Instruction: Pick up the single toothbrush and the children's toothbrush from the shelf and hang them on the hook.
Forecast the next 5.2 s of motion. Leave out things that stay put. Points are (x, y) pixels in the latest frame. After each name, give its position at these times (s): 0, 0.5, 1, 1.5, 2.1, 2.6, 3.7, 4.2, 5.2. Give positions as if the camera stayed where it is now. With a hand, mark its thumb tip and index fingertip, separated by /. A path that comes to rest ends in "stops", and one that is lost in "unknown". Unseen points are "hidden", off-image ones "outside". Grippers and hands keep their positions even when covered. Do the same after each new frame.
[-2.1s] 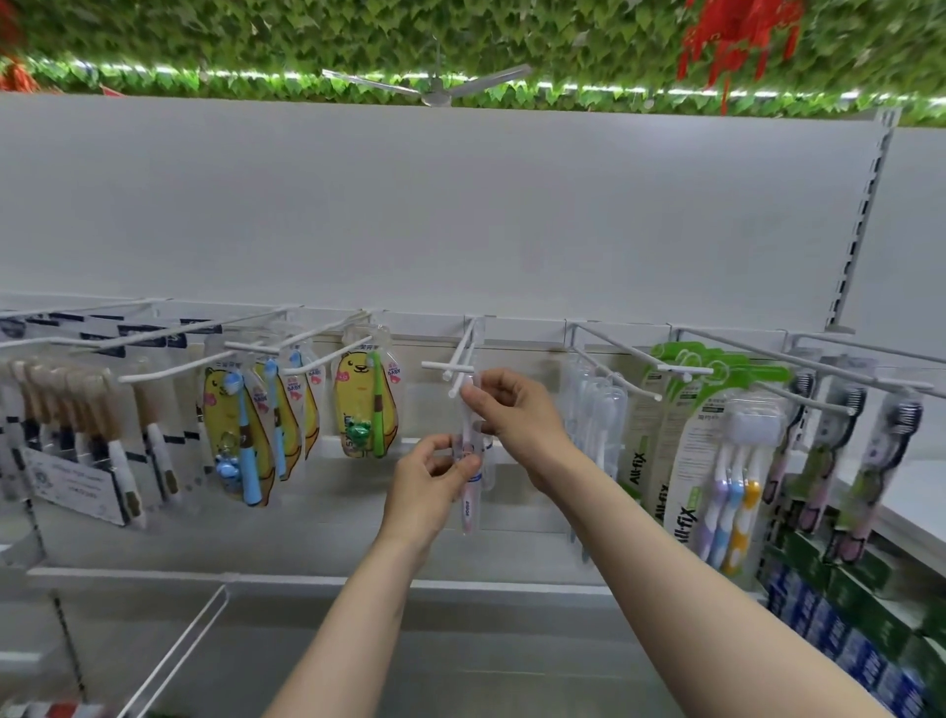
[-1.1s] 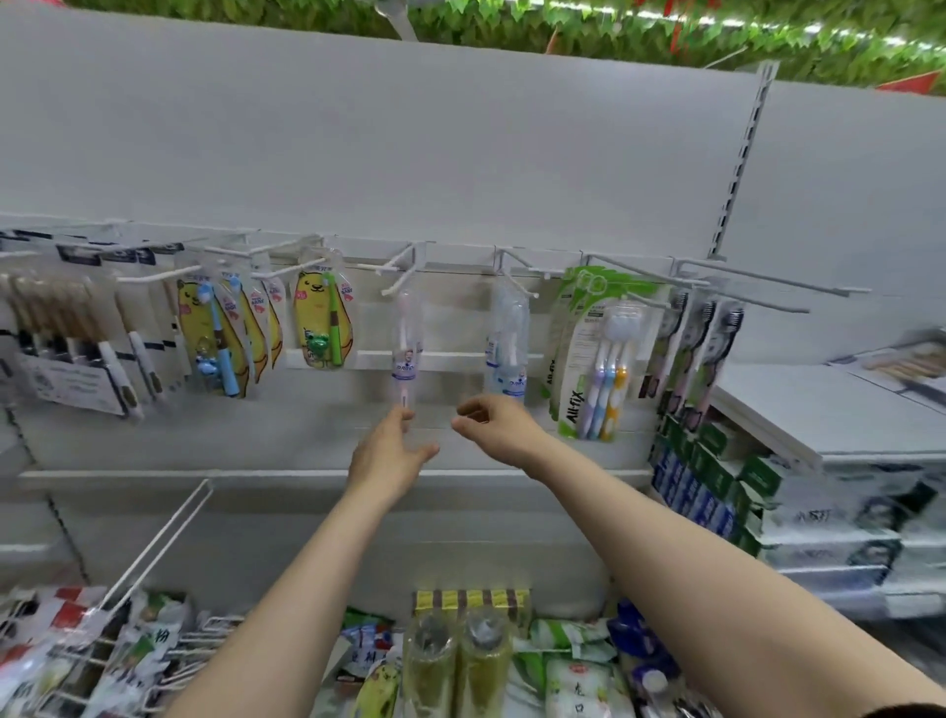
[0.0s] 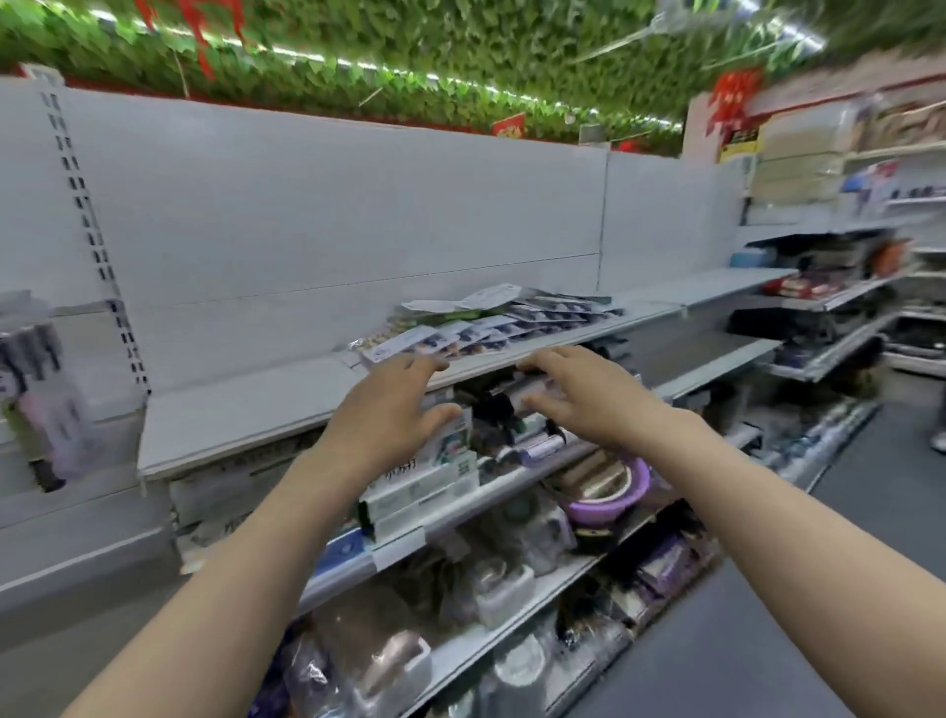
pink toothbrush in clear tube: hidden hidden hidden (563, 282) (560, 284) (577, 252) (678, 300) (620, 339) outside
blue children's toothbrush in yellow bear pack: hidden hidden hidden (578, 292) (584, 287) (607, 270) (685, 318) (622, 344) outside
left hand: (462, 403)/(448, 356) (568, 309)/(556, 290) (581, 290)/(564, 280) (570, 286)/(549, 278) (561, 284)/(547, 281) (578, 261)/(567, 271) (696, 315)/(677, 316) (638, 363)/(624, 361) outside
right hand: (523, 394)/(521, 361) (612, 298)/(611, 285) (602, 284)/(601, 281) (566, 282)/(551, 280) (581, 285)/(570, 278) (614, 266)/(622, 278) (698, 313)/(694, 304) (639, 339)/(627, 322) outside

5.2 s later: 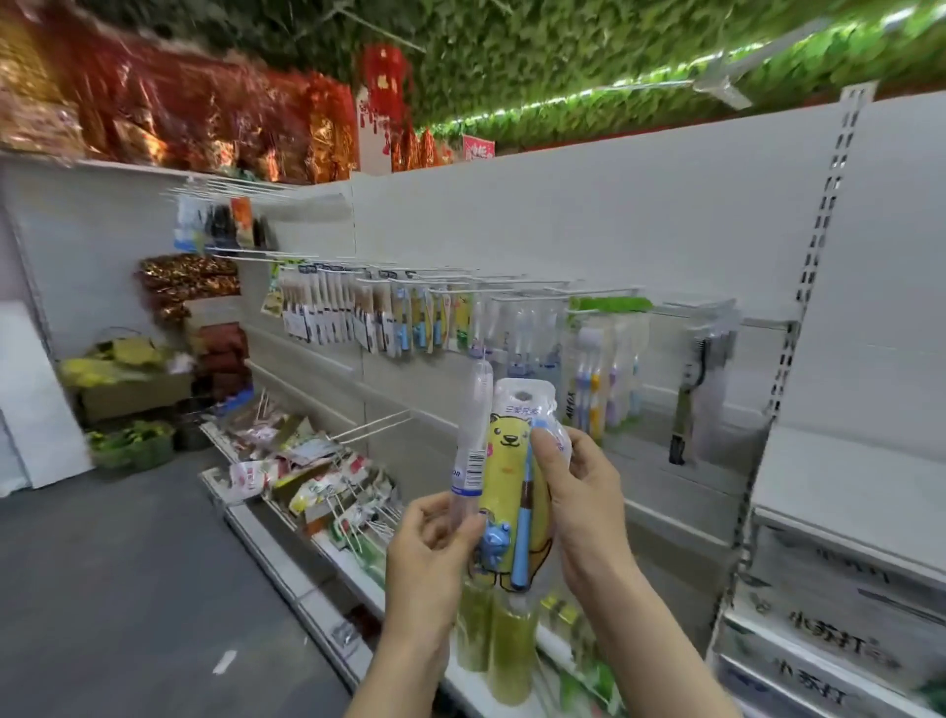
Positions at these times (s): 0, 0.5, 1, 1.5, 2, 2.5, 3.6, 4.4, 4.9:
pink toothbrush in clear tube: (470, 459) (383, 379) (351, 339) (337, 337) (343, 326) (349, 340) (412, 348) (457, 346) (464, 343)
blue children's toothbrush in yellow bear pack: (517, 486) (422, 387) (383, 342) (357, 320) (363, 320) (379, 313) stops
left hand: (481, 519)/(465, 501) (385, 414)/(378, 402) (348, 368)/(346, 358) (336, 359)/(334, 350) (337, 351)/(337, 340) (341, 364)/(342, 354) (408, 369)/(416, 365) (459, 368)/(459, 355) (472, 422)/(476, 422)
right hand: (534, 431)/(529, 439) (427, 354)/(431, 355) (383, 318)/(392, 318) (354, 298)/(362, 297) (364, 296)/(372, 295) (378, 299)/(399, 301) (411, 312)/(425, 313) (456, 321)/(467, 316) (478, 375)/(495, 377)

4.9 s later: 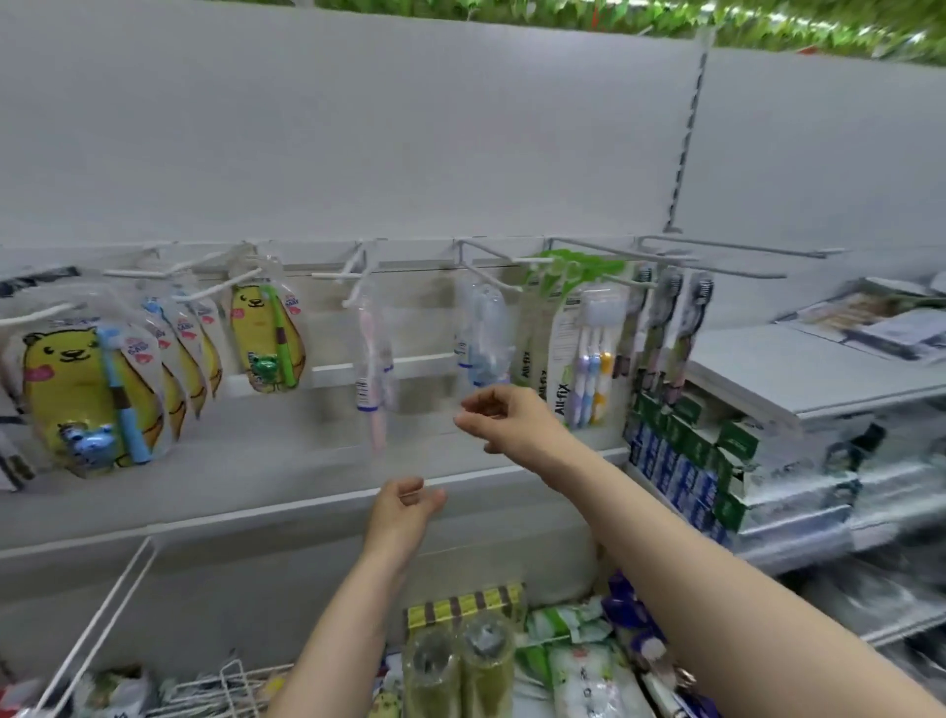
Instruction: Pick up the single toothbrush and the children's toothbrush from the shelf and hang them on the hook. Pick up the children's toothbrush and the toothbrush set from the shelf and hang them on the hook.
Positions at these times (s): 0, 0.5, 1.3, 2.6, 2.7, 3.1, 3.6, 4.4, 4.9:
left hand: (447, 490)/(426, 484) (909, 473)/(857, 415) outside outside outside outside outside stops
right hand: (455, 418)/(465, 408) outside/(944, 425) outside outside outside outside outside outside outside

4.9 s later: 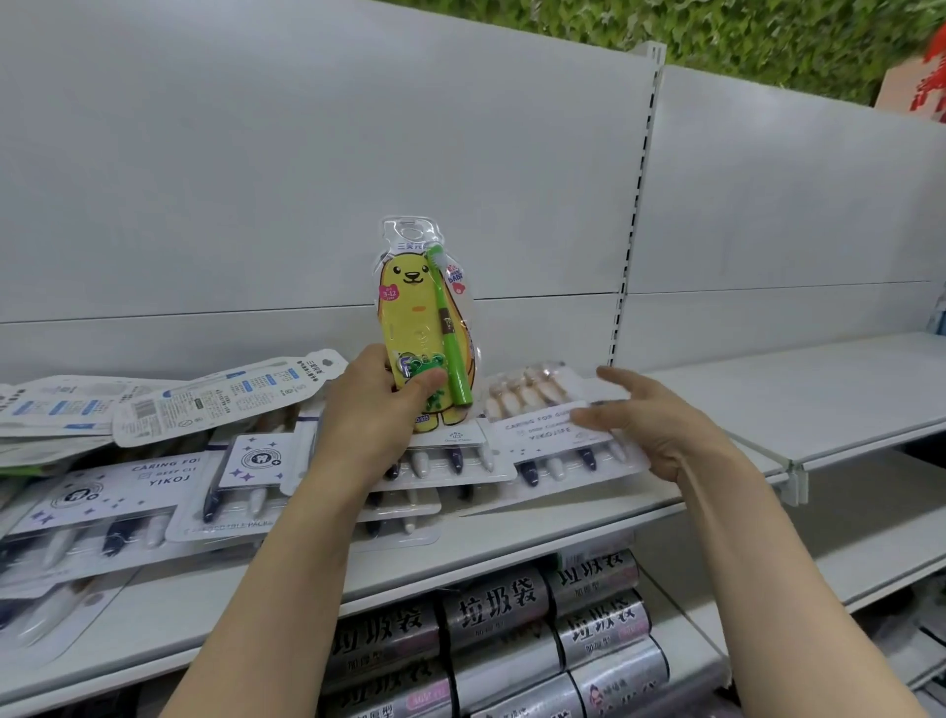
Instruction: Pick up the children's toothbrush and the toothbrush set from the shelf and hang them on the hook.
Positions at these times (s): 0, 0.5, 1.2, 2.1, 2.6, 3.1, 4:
green children's toothbrush in yellow bear pack: (426, 329) (433, 313) (264, 572) hidden hidden hidden hidden
six-piece toothbrush set: (550, 428) (581, 342) (640, 407) hidden hidden hidden hidden
left hand: (442, 364)/(422, 362) (446, 361)/(424, 355) outside/(258, 673) unknown
right hand: (568, 429)/(590, 377) (623, 383)/(651, 345) (688, 528)/(715, 443) unknown

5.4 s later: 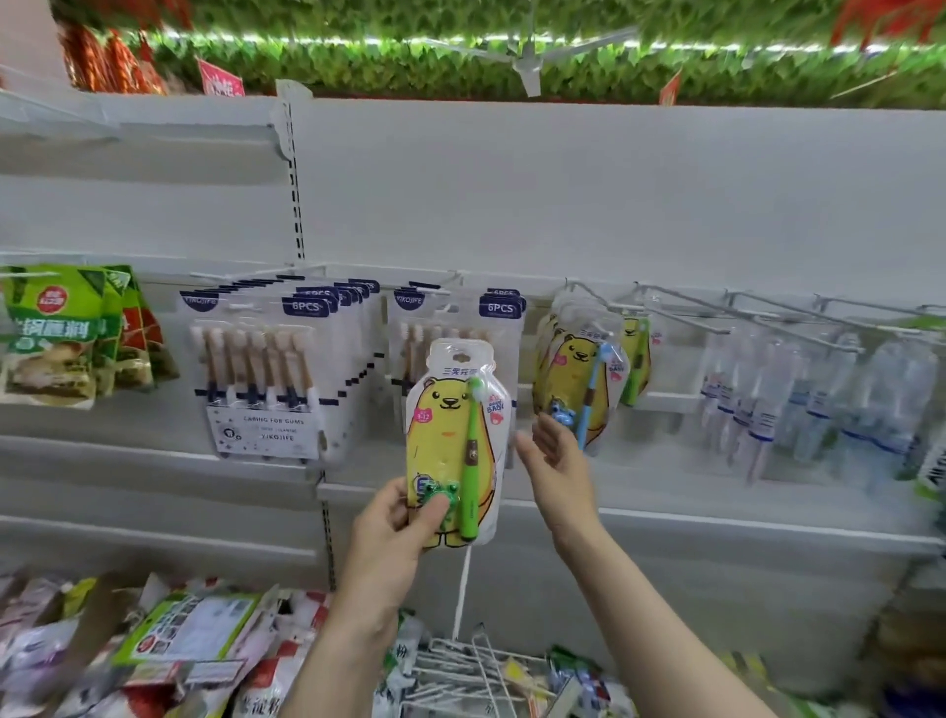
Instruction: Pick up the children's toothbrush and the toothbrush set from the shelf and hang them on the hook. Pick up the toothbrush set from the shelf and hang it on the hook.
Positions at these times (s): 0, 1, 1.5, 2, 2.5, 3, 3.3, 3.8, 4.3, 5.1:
green children's toothbrush in yellow bear pack: (457, 446) (836, 466) (741, 414) (674, 374) (659, 366) (679, 380) (679, 380) hidden hidden hidden
left hand: (446, 504)/(444, 485) (768, 513)/(745, 499) (702, 456)/(687, 441) (652, 417)/(647, 407) (637, 414)/(627, 402) (925, 600)/(860, 556) outside outside outside outside
right hand: (514, 432)/(534, 415) (795, 394)/(776, 387) (728, 361)/(718, 357) (683, 347)/(687, 341) (671, 359)/(676, 345) outside outside outside outside outside

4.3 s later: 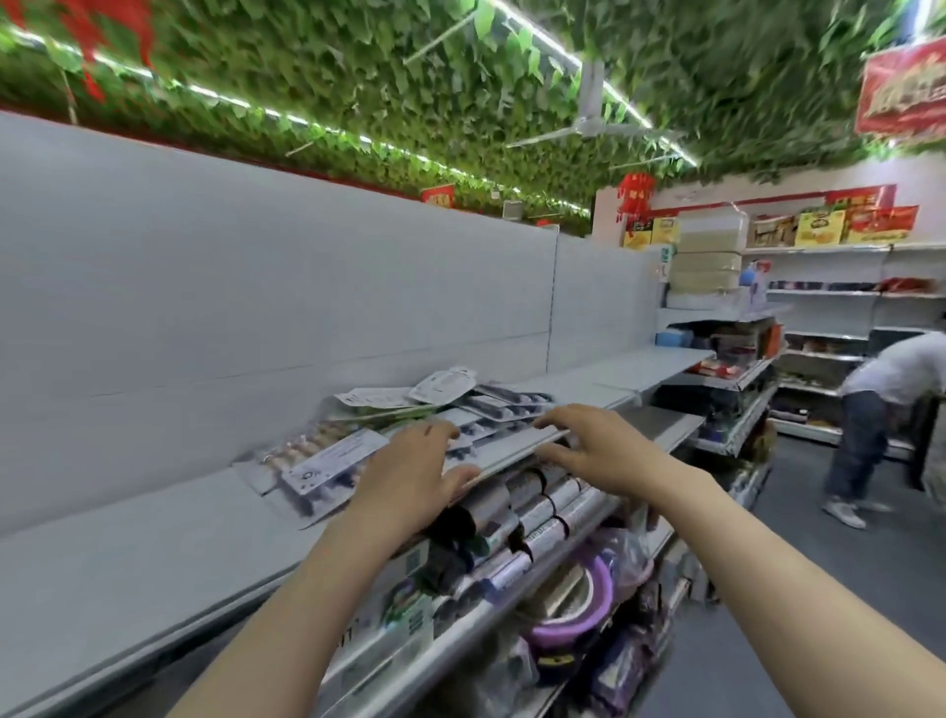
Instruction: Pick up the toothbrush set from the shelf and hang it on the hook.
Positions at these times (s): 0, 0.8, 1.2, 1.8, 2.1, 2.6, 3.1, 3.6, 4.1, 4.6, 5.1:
six-piece toothbrush set: hidden (526, 383) (534, 385) (574, 336) (597, 334) (606, 338) (626, 331) (615, 325) (602, 320) (457, 513) hidden
six-piece toothbrush set: hidden (535, 410) (535, 410) (553, 396) (576, 394) (596, 399) (602, 398) (591, 395) (549, 440) outside hidden
left hand: (477, 463)/(458, 430) (535, 388)/(511, 384) (534, 389)/(512, 386) (558, 389)/(535, 391) (578, 389)/(556, 387) (591, 391)/(576, 394) (604, 398)/(558, 384) (593, 409)/(569, 405) (561, 472)/(535, 477) outside unknown
right hand: (536, 446)/(534, 424) (534, 386)/(532, 378) (539, 384)/(535, 392) (580, 355)/(578, 350) (597, 355)/(598, 349) (601, 360)/(605, 352) (617, 358)/(621, 353) (610, 359)/(607, 353) (592, 358)/(591, 350) (481, 565)/(471, 530) unknown

